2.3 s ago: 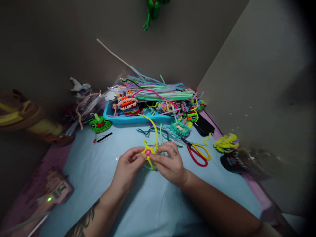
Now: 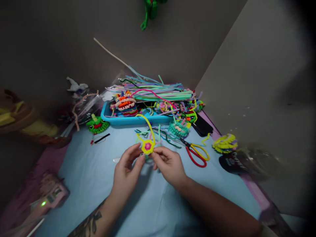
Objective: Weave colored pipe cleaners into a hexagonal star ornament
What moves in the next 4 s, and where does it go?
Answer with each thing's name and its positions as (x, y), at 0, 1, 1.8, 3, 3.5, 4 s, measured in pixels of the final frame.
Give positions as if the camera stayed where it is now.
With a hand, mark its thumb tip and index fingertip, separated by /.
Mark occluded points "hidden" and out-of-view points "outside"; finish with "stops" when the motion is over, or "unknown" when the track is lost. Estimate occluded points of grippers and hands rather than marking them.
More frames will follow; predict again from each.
yellow pipe cleaner ornament with pink center: (148, 147) (141, 151) (146, 149) (137, 150) (144, 157) (140, 157)
left hand: (145, 156)/(141, 146) (140, 151)/(135, 147) (143, 156)/(135, 141) (139, 150)/(138, 142) (151, 163)/(147, 151) (147, 164)/(144, 151)
right hand: (151, 154)/(150, 156) (150, 161)/(144, 159) (154, 151)/(154, 155) (152, 155)/(149, 154) (151, 153)/(152, 152) (169, 137)/(166, 129)

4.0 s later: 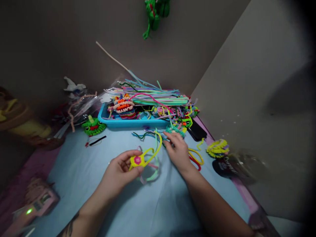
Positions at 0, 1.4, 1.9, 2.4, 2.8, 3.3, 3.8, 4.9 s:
yellow pipe cleaner ornament with pink center: (138, 161) (137, 164) (136, 162) (139, 164) (133, 157) (136, 161) (135, 160) (109, 147)
left hand: (145, 168)/(141, 155) (141, 173)/(143, 159) (138, 168)/(140, 157) (141, 169)/(146, 163) (140, 164)/(136, 152) (143, 169)/(140, 157) (142, 166)/(139, 155) (119, 148)/(109, 141)
right hand: (166, 141)/(163, 134) (166, 151)/(167, 152) (149, 161)/(151, 163) (148, 168)/(151, 158) (156, 151)/(158, 143) (158, 150)/(157, 149) (148, 162)/(148, 160) (147, 196)/(135, 177)

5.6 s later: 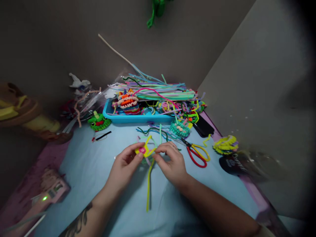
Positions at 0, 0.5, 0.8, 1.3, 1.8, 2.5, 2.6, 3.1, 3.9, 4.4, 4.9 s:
yellow pipe cleaner ornament with pink center: (143, 151) (145, 153) (146, 155) (148, 159) (133, 149) (141, 155) (143, 157) (144, 159) (143, 151) (147, 154) (147, 153)
left hand: (144, 153)/(144, 144) (148, 156)/(147, 147) (149, 158)/(149, 149) (151, 161)/(151, 152) (137, 148)/(134, 144) (146, 156)/(145, 151) (147, 157)/(146, 153) (148, 160)/(149, 154) (145, 152)/(141, 146) (148, 156)/(148, 149) (150, 160)/(144, 145)
right hand: (154, 154)/(154, 155) (152, 155)/(150, 154) (151, 155)/(150, 154) (151, 157)/(152, 160) (147, 166)/(143, 167) (149, 157)/(149, 156) (148, 158)/(149, 159) (148, 158)/(151, 161) (154, 152)/(156, 150) (151, 152)/(155, 157) (155, 150)/(157, 156)

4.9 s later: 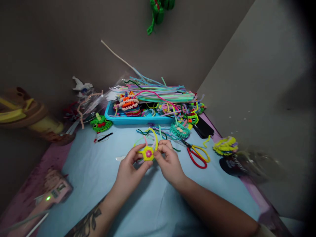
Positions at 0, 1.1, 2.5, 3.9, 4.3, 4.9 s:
yellow pipe cleaner ornament with pink center: (148, 153) (145, 157) (141, 151) (127, 144) (144, 153) (147, 157)
left hand: (151, 161)/(145, 146) (150, 162)/(149, 149) (144, 156)/(141, 144) (134, 147)/(127, 142) (149, 158)/(146, 150) (152, 163)/(150, 154)
right hand: (155, 150)/(157, 157) (168, 142)/(162, 137) (158, 156)/(159, 151) (150, 168)/(150, 161) (156, 155)/(157, 155) (154, 155)/(152, 157)

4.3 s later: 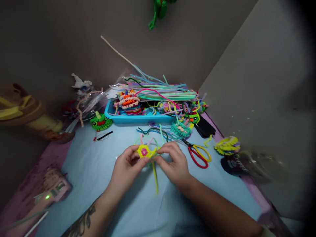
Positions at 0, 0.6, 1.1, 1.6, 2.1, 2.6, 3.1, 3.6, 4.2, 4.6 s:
yellow pipe cleaner ornament with pink center: (144, 152) (147, 157) (147, 156) (140, 152) (142, 154) (148, 163) (156, 150) (148, 154) (149, 155) (148, 156)
left hand: (150, 157)/(146, 149) (153, 162)/(150, 154) (153, 161)/(150, 153) (147, 153)/(144, 150) (147, 155)/(144, 150) (152, 164)/(151, 157) (141, 154)/(139, 146) (150, 156)/(145, 150) (152, 157)/(148, 155) (153, 162)/(148, 155)
right hand: (156, 154)/(158, 154) (155, 155)/(153, 156) (157, 154)/(154, 154) (151, 163)/(150, 164) (151, 160)/(150, 160) (152, 157)/(154, 157) (162, 145)/(162, 152) (152, 155)/(154, 151) (151, 155)/(153, 153) (152, 155)/(153, 155)

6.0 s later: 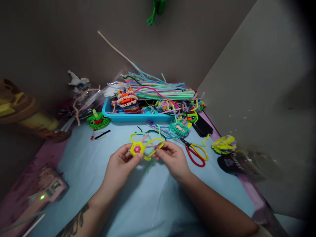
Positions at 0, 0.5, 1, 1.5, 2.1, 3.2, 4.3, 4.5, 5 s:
yellow pipe cleaner ornament with pink center: (137, 149) (137, 150) (133, 148) (114, 141) (133, 148) (147, 154) (142, 154) (144, 155) (145, 155)
left hand: (145, 154)/(140, 147) (143, 154)/(139, 149) (141, 151)/(135, 147) (123, 142)/(118, 141) (142, 151)/(138, 147) (151, 158)/(151, 158) (148, 156)/(146, 157) (149, 158)/(147, 158) (150, 158)/(148, 157)
right hand: (155, 150)/(156, 150) (145, 162)/(145, 159) (146, 162)/(149, 150) (141, 182)/(137, 163) (153, 156)/(151, 154) (150, 155)/(153, 161) (149, 156)/(149, 158) (154, 150)/(154, 151) (152, 154)/(151, 155)

